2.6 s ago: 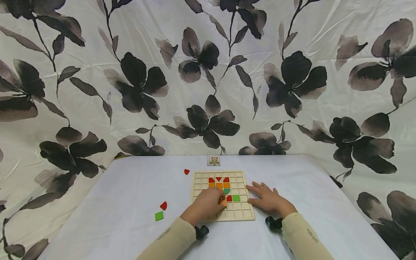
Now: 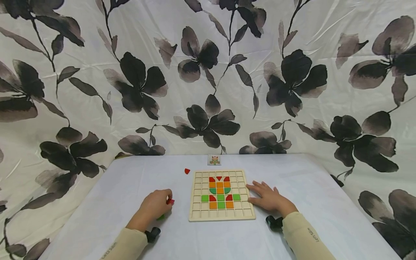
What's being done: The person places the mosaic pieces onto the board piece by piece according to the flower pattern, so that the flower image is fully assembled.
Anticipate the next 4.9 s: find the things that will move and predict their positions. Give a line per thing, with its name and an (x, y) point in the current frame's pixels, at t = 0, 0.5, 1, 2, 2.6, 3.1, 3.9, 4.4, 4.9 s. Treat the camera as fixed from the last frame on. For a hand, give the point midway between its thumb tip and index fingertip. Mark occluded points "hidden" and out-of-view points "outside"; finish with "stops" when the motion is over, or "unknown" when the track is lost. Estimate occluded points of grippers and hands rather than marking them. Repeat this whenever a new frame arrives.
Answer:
red quarter-circle tile: (171, 201) (191, 202) (203, 207) stops
red quarter-circle tile: (187, 170) (187, 170) (187, 170) (187, 170) hidden hidden (191, 170) (203, 177) (218, 183)
left hand: (166, 203) (187, 203) (197, 207) (199, 205) (190, 179) (181, 170) (185, 170) (200, 177) (216, 185)

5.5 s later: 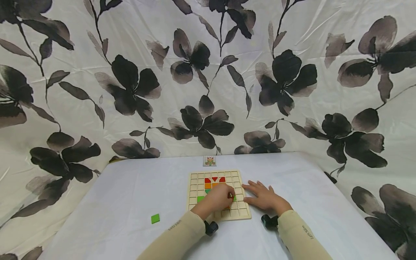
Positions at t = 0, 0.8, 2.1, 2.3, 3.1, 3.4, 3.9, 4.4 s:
red quarter-circle tile: (231, 195) hidden (233, 204) stops
green square tile: (155, 218) (155, 218) (155, 218) (155, 218) (155, 218) (163, 216) (193, 211) hidden
left hand: (227, 198) (231, 205) (219, 197) (200, 191) (149, 219) (157, 216) (189, 211) unknown

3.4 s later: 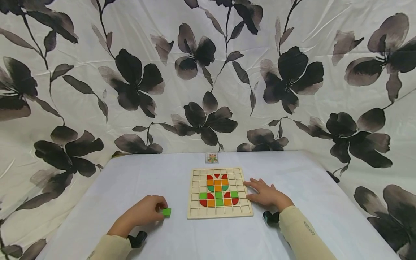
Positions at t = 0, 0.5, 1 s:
green square tile: (166, 212) (196, 207) hidden
left hand: (160, 212) (191, 207) unknown

